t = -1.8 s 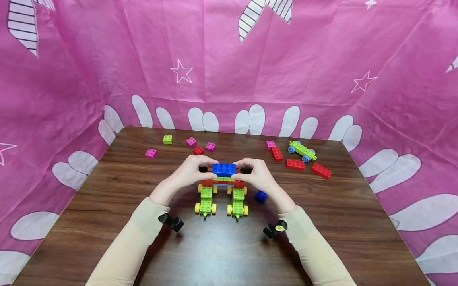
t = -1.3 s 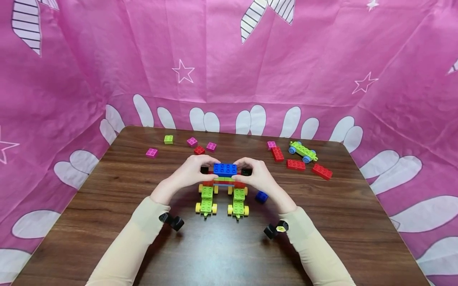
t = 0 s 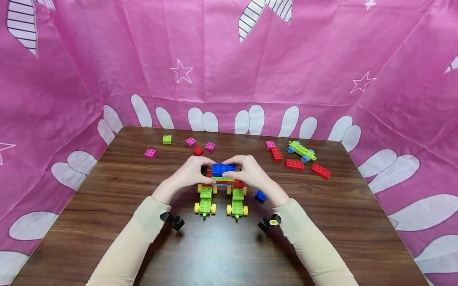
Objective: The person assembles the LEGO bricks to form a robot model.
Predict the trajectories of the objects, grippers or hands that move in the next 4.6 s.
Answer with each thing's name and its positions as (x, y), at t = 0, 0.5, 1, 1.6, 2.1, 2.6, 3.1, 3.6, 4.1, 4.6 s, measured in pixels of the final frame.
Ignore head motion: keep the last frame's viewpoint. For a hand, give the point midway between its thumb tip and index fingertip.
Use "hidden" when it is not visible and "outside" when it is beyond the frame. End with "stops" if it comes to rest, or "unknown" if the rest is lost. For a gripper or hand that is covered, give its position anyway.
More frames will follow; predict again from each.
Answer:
right hand: (226, 170) (226, 170) (226, 170) (226, 171) (226, 172) (227, 170) (248, 162) (265, 176) (267, 193) (267, 193)

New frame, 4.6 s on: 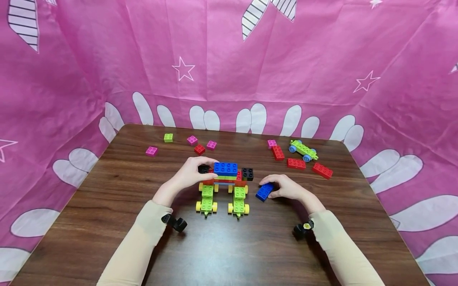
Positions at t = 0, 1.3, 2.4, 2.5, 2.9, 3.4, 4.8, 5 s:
blue 2x4 brick: (266, 191) (264, 166) (237, 159) (235, 160) (230, 163) stops
right hand: (269, 192) (267, 166) (240, 159) (238, 159) (230, 163) (228, 163) stops

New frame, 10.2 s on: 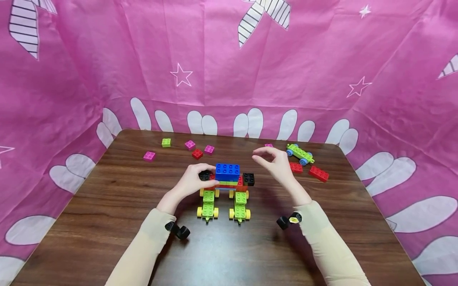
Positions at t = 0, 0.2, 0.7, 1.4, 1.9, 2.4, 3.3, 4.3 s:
red 2x4 brick: (275, 156) (275, 156) (275, 156) (275, 155) (275, 155) (275, 155) (274, 154) (248, 143)
left hand: (222, 177) (222, 177) (221, 177) (221, 177) (220, 174) (220, 173) (220, 174) (210, 152)
right hand: (258, 155) (267, 153) (278, 156) (282, 157) (281, 157) (281, 156) (280, 154) (254, 142)

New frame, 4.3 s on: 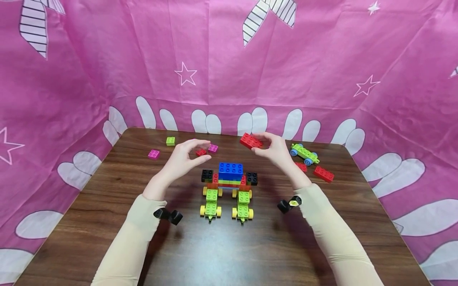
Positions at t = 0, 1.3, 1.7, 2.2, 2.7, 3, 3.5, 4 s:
red 2x4 brick: (251, 142) (222, 161) stops
left hand: (214, 151) (225, 160) (224, 163) (222, 163) (226, 163) stops
right hand: (257, 142) (227, 161) (227, 161) (232, 163) stops

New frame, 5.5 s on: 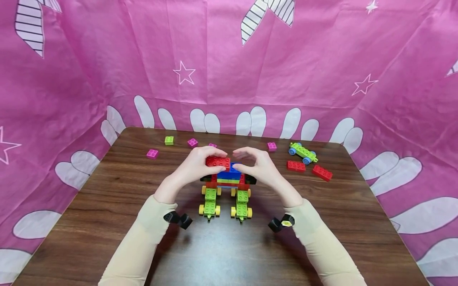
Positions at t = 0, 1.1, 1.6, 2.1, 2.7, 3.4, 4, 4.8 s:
red 2x4 brick: (296, 166) (296, 166) (295, 164) (296, 164) (295, 164) (290, 161) (272, 156) (251, 160)
right hand: (238, 160) (297, 160) (300, 162) (298, 164) (297, 165) (290, 162) (270, 156) (246, 161)

